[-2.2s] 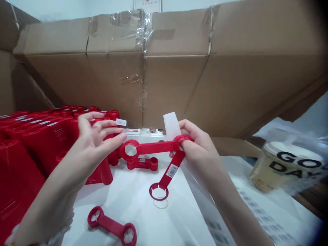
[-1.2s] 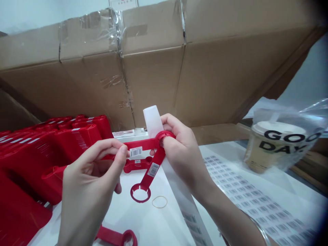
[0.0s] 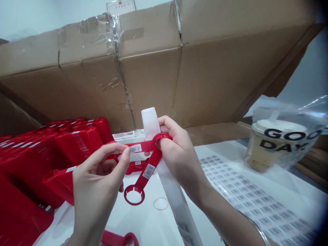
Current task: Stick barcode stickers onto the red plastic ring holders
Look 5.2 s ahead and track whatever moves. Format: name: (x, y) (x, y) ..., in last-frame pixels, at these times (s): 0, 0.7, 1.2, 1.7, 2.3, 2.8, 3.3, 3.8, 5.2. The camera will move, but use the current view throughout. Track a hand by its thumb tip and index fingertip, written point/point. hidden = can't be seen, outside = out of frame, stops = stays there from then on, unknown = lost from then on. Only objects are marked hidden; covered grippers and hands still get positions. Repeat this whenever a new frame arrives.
bunch of red plastic ring holders: (147, 157) (145, 159) (142, 157) (140, 156) (143, 160) (145, 162) (146, 159) (165, 131) (169, 128)
white barcode sticker backing strip: (169, 183) (167, 182) (165, 179) (158, 174) (158, 176) (157, 168) (163, 169) (171, 163) (179, 140)
barcode sticker: (135, 148) (135, 149) (133, 147) (132, 148) (134, 155) (133, 154) (148, 169) (168, 138) (169, 135)
left hand: (134, 148)/(128, 150) (133, 149)/(126, 149) (118, 139)/(106, 134) (123, 139)/(116, 142) (108, 146)/(104, 146) (118, 150)/(102, 148) (115, 145)/(98, 143) (146, 181)/(144, 189) (157, 172)/(160, 169)
right hand: (160, 142)/(154, 138) (158, 143)/(155, 139) (155, 143)/(151, 133) (153, 140)/(148, 135) (151, 141)/(146, 132) (151, 143)/(146, 132) (151, 137)/(150, 127) (179, 126)/(179, 113) (186, 122)/(192, 110)

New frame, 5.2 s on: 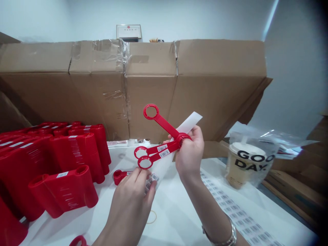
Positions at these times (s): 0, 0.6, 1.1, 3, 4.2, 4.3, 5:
bunch of red plastic ring holders: (163, 141) (162, 142) (162, 142) (153, 155) (142, 181) (142, 181) (140, 174)
white barcode sticker backing strip: (171, 153) (170, 155) (169, 156) (164, 176) (154, 190) (154, 190) (153, 185)
barcode sticker: (162, 148) (161, 148) (160, 149) (152, 165) (140, 191) (140, 191) (138, 181)
barcode sticker: hidden hidden hidden hidden (118, 204) (118, 204) (121, 179)
left hand: (149, 181)/(152, 179) (147, 176)/(150, 176) (148, 175)/(149, 175) (156, 194)/(151, 198) (123, 156)/(119, 165) (124, 156)/(120, 165) (122, 149)/(102, 164)
right hand: (178, 138)/(183, 128) (178, 139)/(184, 130) (178, 140)/(184, 130) (161, 146)/(160, 137) (147, 158)/(145, 150) (148, 158)/(145, 149) (150, 156)/(146, 146)

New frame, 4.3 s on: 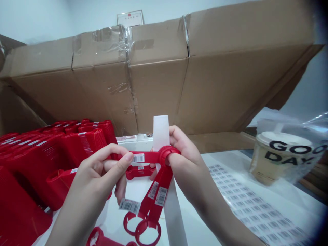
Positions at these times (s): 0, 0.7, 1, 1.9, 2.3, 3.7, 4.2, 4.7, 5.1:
bunch of red plastic ring holders: (155, 180) (152, 171) (151, 169) (158, 168) (166, 167) (160, 161) (162, 166) (161, 167) (158, 174)
white barcode sticker backing strip: (171, 190) (169, 184) (166, 186) (175, 173) (179, 169) (183, 184) (182, 182) (176, 185) (172, 193)
barcode sticker: (153, 191) (151, 180) (151, 179) hidden hidden hidden hidden hidden hidden
barcode sticker: (138, 158) (139, 151) (139, 151) (148, 162) (177, 177) (155, 155) (171, 175) (166, 175) (159, 186)
barcode sticker: (130, 205) (131, 177) (124, 168) (102, 141) (116, 139) (108, 138) (102, 136) (108, 146) (140, 158)
left hand: (133, 152)/(129, 162) (130, 144)/(110, 161) unknown
right hand: (160, 154)/(157, 144) (162, 151)/(157, 141) (160, 151)/(158, 140) (170, 144)/(168, 134) (174, 139)/(173, 129) (171, 140)/(170, 134) (168, 139)/(168, 133) (169, 143)/(167, 135) (164, 151)/(161, 142)

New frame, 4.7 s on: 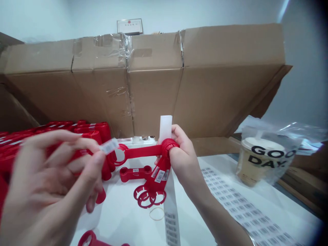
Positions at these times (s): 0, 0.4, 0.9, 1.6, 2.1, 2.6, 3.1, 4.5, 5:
bunch of red plastic ring holders: (156, 167) (153, 174) (154, 178) (152, 177) (152, 176) (152, 176) (149, 174) (149, 154) (150, 148)
white barcode sticker backing strip: (169, 184) (166, 191) (171, 193) (169, 189) (169, 189) (170, 188) (165, 186) (180, 182) (174, 176)
barcode sticker: (160, 176) (154, 185) (156, 189) (156, 187) (156, 188) (155, 189) (153, 183) hidden hidden
barcode sticker: (109, 146) (137, 159) (136, 160) (137, 159) (138, 158) (138, 157) (139, 156) hidden hidden
left hand: (109, 151)/(86, 136) (135, 157)/(124, 157) (133, 154)/(126, 159) (132, 153)/(125, 158) (135, 152)/(127, 157) (136, 153)/(127, 159) (129, 148)/(123, 145) (124, 146)/(121, 146) (140, 169)/(132, 152)
right hand: (164, 145)/(162, 138) (159, 153)/(157, 144) (159, 151)/(158, 145) (158, 150)/(155, 140) (159, 151)/(157, 144) (158, 150)/(156, 144) (158, 151)/(155, 141) (167, 147)/(164, 141) (169, 143)/(170, 138)

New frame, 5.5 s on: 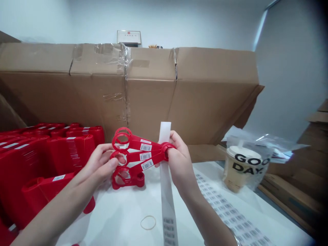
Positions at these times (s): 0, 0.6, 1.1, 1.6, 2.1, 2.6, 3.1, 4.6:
bunch of red plastic ring holders: (143, 156) (140, 156) (141, 155) (142, 155) (142, 162) (143, 171) (150, 160) (149, 166)
white barcode sticker backing strip: (167, 184) (164, 142) (163, 175) (168, 176) (162, 172) (162, 173) (170, 175) (161, 175)
left hand: (121, 150)/(120, 149) (114, 143)/(119, 159) (117, 145)/(119, 147) (113, 151)/(105, 165) (121, 175)/(120, 150) (104, 149)/(110, 152) (132, 163)/(130, 151) (139, 171)/(150, 202)
right hand: (163, 152)/(162, 143) (165, 157)/(161, 148) (162, 153)/(161, 145) (164, 152)/(160, 144) (164, 149)/(163, 141) (161, 151)/(160, 143) (170, 147)/(170, 139) (164, 146)/(167, 142)

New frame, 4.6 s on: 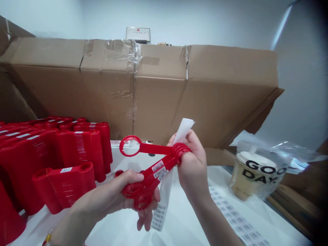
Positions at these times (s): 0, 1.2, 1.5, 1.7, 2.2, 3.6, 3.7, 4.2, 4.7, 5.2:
bunch of red plastic ring holders: (157, 166) (160, 158) (158, 157) (160, 160) (164, 156) (183, 138) (184, 138) (185, 137) (186, 137) (165, 151)
white barcode sticker backing strip: (168, 176) (178, 165) (179, 164) (178, 168) (183, 164) (192, 159) (192, 159) (191, 157) (192, 156) (186, 182)
barcode sticker: hidden hidden hidden hidden hidden hidden hidden hidden (163, 188) (155, 180)
left hand: (146, 171)/(157, 203) (143, 157)/(153, 173) (143, 151)/(149, 174) (144, 154)/(149, 176) (140, 152)/(150, 161) (168, 193)/(163, 194) (167, 192)/(163, 195) (164, 189)/(161, 190) (160, 187)/(160, 193) (152, 175)/(139, 184)
right hand: (173, 147)/(176, 143) (179, 144)/(181, 141) (177, 143)/(179, 140) (179, 144)/(182, 139) (186, 147)/(188, 142) (203, 144)/(209, 135) (202, 143)/(208, 135) (202, 143)/(210, 134) (203, 143)/(210, 135) (185, 147)/(187, 139)

